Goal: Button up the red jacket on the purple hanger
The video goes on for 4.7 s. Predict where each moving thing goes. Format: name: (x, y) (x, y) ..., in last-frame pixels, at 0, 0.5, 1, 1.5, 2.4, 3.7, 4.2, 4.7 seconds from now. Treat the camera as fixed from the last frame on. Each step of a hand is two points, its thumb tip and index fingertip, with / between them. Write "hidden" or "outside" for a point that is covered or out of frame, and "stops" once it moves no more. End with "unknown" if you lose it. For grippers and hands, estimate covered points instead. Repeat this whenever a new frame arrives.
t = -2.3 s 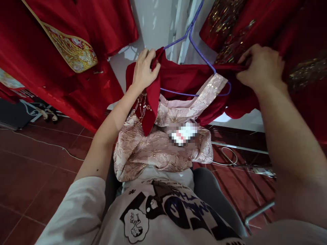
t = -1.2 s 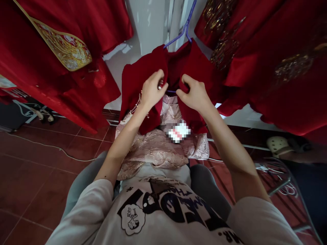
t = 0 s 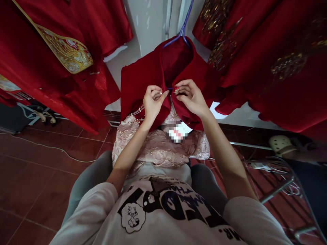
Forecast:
red jacket with flower buttons: (170, 83) (169, 83) (170, 82) (170, 82) (169, 84) (165, 90) stops
left hand: (168, 89)/(161, 90) (167, 92)/(168, 92) (171, 93)/(168, 92) (169, 95)/(168, 94) (171, 103)/(173, 95) (150, 105)/(151, 99) stops
right hand: (173, 96)/(176, 87) (171, 90)/(172, 86) (171, 87)/(170, 83) (169, 91)/(172, 85) (193, 105)/(191, 96) (155, 107)/(158, 103) (153, 101)/(153, 99) (155, 102)/(153, 99)

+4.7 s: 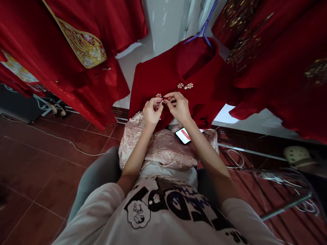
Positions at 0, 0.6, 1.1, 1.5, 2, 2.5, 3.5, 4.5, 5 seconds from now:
left hand: (161, 103)/(162, 100) (164, 114)/(164, 110) (171, 127)/(163, 110) (162, 119)/(148, 111) (161, 119)/(158, 118) (163, 120)/(157, 115) (163, 122)/(158, 117) (163, 121)/(163, 117) (163, 121)/(163, 118)
right hand: (166, 101)/(164, 98) (175, 111)/(173, 110) (187, 127)/(184, 122) (187, 126)/(185, 121) (181, 125)/(180, 120) (177, 118)/(178, 115) (166, 119)/(166, 119) stops

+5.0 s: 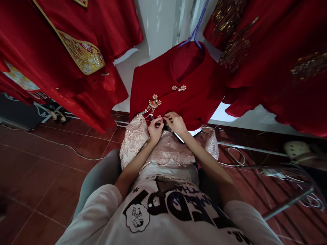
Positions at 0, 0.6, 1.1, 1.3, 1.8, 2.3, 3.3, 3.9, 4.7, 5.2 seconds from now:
left hand: (162, 122)/(162, 119) (160, 120)/(162, 119) (159, 124)/(159, 119) (159, 123)/(160, 119) (161, 124)/(163, 118) (163, 121)/(163, 119) (165, 109)/(165, 112) (162, 98)/(163, 100) (180, 89)/(182, 85) (184, 87)/(185, 86)
right hand: (165, 118)/(164, 118) (165, 118)/(164, 118) (169, 126)/(166, 116) (172, 119)/(169, 111) (168, 121)/(165, 117) (168, 123)/(165, 118) (174, 120)/(173, 116) (182, 118)/(183, 114) (217, 106)/(221, 102) (220, 104)/(229, 99)

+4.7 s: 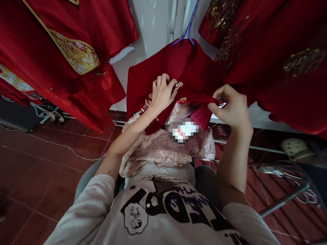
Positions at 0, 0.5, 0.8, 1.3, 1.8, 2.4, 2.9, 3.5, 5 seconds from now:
red jacket with flower buttons: (175, 88) (178, 90) (176, 89) (170, 91) (171, 72) (152, 99) (138, 119) stops
purple wire hanger: (186, 37) (186, 37) (186, 37) (186, 37) (186, 37) (186, 37) (181, 55) (178, 62) (178, 62)
pink embroidered dress: (163, 146) (163, 146) (163, 146) (163, 146) (163, 146) (164, 138) (164, 133) (165, 133) (165, 138)
left hand: (175, 88)/(177, 84) (179, 86)/(181, 85) (176, 83)/(181, 82) (172, 81)/(172, 63) (134, 70)/(134, 58) unknown
right hand: (211, 105)/(216, 100) (215, 102)/(223, 97) (191, 110)/(196, 103) (165, 72)/(170, 60) (194, 74)/(204, 71) unknown

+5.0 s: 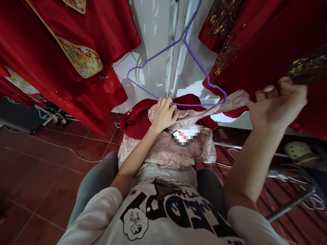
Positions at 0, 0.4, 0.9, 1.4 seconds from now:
left hand: (176, 110)/(175, 110) (173, 110)/(173, 110) (180, 112)/(180, 110) (189, 112)/(189, 112)
right hand: (281, 88)/(277, 88) (282, 86)/(276, 87) (296, 66)/(266, 66) (234, 71)/(234, 71)

